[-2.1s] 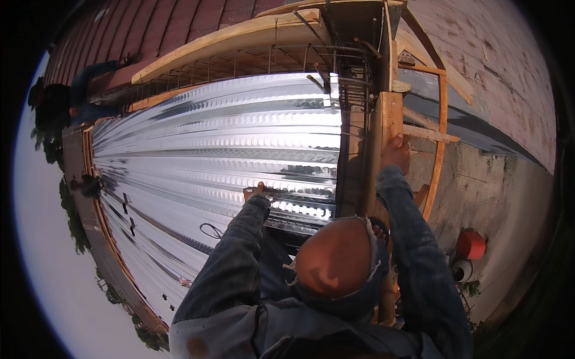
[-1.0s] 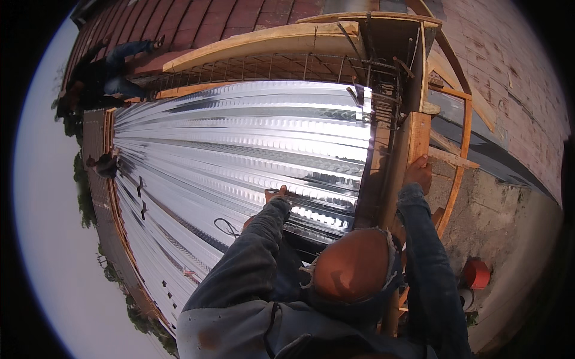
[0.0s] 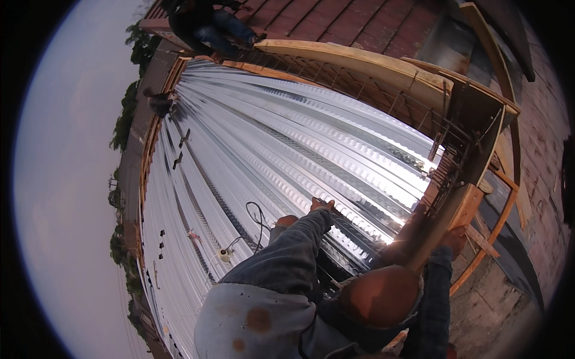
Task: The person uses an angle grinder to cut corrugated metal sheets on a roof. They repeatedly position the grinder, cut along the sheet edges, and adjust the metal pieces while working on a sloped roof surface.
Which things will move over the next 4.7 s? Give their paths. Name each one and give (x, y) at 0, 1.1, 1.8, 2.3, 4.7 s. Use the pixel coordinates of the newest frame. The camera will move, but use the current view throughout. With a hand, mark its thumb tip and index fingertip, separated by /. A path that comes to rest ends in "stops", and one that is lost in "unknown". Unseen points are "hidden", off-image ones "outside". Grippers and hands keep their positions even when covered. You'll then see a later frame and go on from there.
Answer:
shiny corrugated metal sheet: (307, 139) (308, 138) (310, 135) (311, 136) (283, 114)
left hand: (332, 202)/(316, 201) (334, 202)/(316, 200) (335, 201)/(316, 198) (335, 201)/(314, 198) (252, 282)/(250, 284)
right hand: (467, 225)/(462, 235) (467, 225)/(463, 232) (468, 225)/(463, 233) (467, 224)/(465, 232) (499, 186)/(500, 196)

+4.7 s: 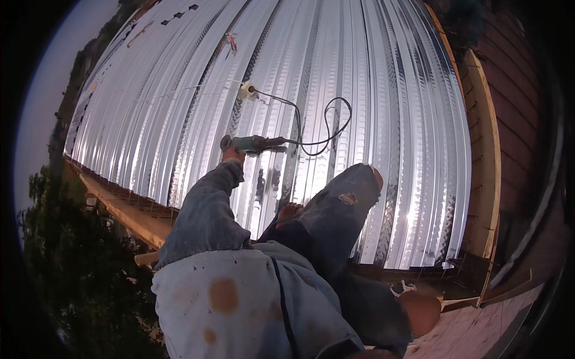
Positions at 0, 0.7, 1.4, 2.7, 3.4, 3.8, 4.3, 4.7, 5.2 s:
teal corded angle grinder: (250, 144) (249, 145) (490, 144) (417, 275) (415, 278) (414, 277) (414, 278) (412, 290) (412, 323)
left hand: (245, 152)/(238, 149) (255, 132)/(258, 137) (486, 128)/(501, 140) (379, 210)/(388, 186) (381, 215)/(393, 194) (381, 205)/(390, 188) (379, 212)/(390, 189) (392, 212)/(395, 197) (423, 278)/(425, 276)
right hand: (438, 305)/(431, 308) (441, 309)/(440, 311) (485, 263)/(500, 239) (397, 273)/(405, 283) (394, 278)/(404, 285) (396, 276)/(407, 283) (395, 277)/(402, 283) (389, 296)/(396, 296) (390, 319)/(392, 319)

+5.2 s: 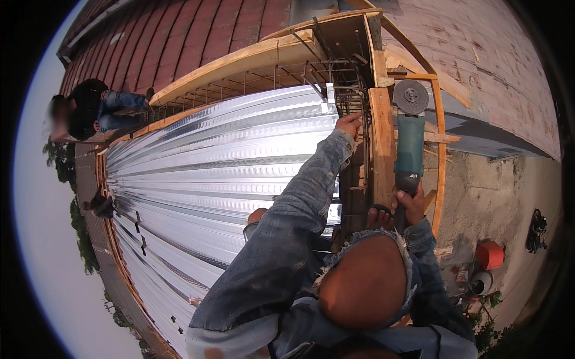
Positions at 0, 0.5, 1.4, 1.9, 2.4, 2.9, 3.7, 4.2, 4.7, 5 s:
teal corded angle grinder: (410, 144) (367, 153) (329, 148) (342, 149) (346, 128) (359, 126) (343, 121) (353, 118) (349, 117) (348, 117)
left hand: (357, 123)/(357, 118) (283, 191)/(272, 186) (323, 149)/(327, 161) (336, 157)/(337, 166) (296, 187)/(273, 180) (302, 186)/(282, 180) (357, 114)/(360, 132) (369, 115)/(375, 130) (367, 114)/(372, 128) (365, 113)/(371, 127)
right hand: (397, 191)/(403, 180) (371, 195)/(374, 184) (319, 164)/(319, 166) (331, 181)/(340, 168) (389, 140)/(359, 121) (393, 142)/(372, 122) (375, 144)/(362, 120) (384, 145)/(372, 119) (380, 143)/(368, 117) (381, 143)/(368, 116)

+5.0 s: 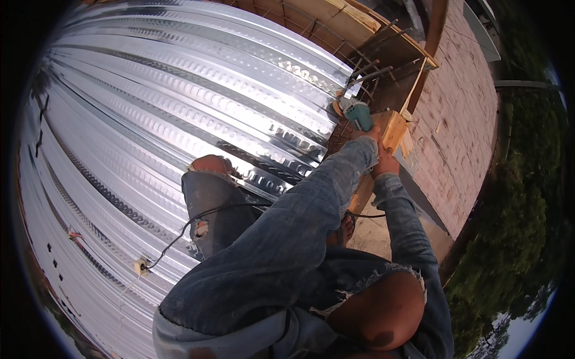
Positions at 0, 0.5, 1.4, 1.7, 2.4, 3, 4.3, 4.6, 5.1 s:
teal corded angle grinder: (359, 117) (361, 117) (359, 119) (356, 115) (379, 148) (340, 141) (344, 128) (343, 147) (350, 142)
left hand: (379, 127)/(369, 138) (378, 129)/(369, 138) (375, 130)/(364, 139) (377, 126)/(365, 137) (381, 162)/(365, 155) (335, 153)/(325, 144) (352, 150)/(329, 133) (342, 171)/(326, 152) (353, 154)/(344, 157)
right hand: (373, 157)/(380, 131) (370, 157)/(380, 132) (369, 159)/(378, 133) (368, 157)/(376, 130) (362, 182)/(380, 165) (324, 175)/(336, 160) (332, 158)/(345, 146) (332, 178)/(336, 169) (333, 168)/(342, 159)

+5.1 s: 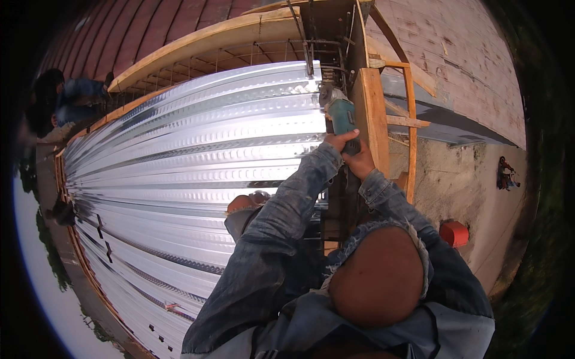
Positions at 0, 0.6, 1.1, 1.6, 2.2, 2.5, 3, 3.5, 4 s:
teal corded angle grinder: (343, 120) (306, 132) (259, 151) (271, 145) (317, 140) (325, 128) (329, 117) (333, 114) (343, 111)
left hand: (353, 130)/(351, 136) (306, 140)/(315, 139) (274, 144)/(274, 149) (266, 144)/(284, 124) (208, 200)/(200, 195) (210, 213)/(203, 206) stops
right hand: (339, 153)/(345, 140) (324, 166)/(320, 163) (299, 196)/(298, 181) (302, 193)/(281, 178) (314, 175)/(330, 149) (314, 156)/(337, 132) (318, 143)/(338, 122) (322, 140)/(341, 122) (335, 137)/(350, 121)

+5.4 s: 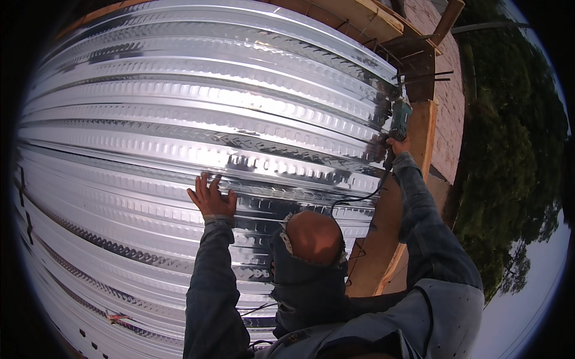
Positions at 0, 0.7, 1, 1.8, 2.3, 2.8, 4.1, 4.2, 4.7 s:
teal corded angle grinder: (400, 120) (401, 125) (402, 121) (402, 125) (329, 118) (356, 124) (302, 268) (305, 252) (319, 242)
right hand: (387, 139)/(397, 130) (387, 142)/(398, 130) (387, 140)/(398, 129) (388, 142)/(397, 136) (330, 156)/(315, 142) (355, 181)/(332, 154) (364, 143)/(358, 149) (363, 140)/(358, 147) (365, 146)/(362, 151)

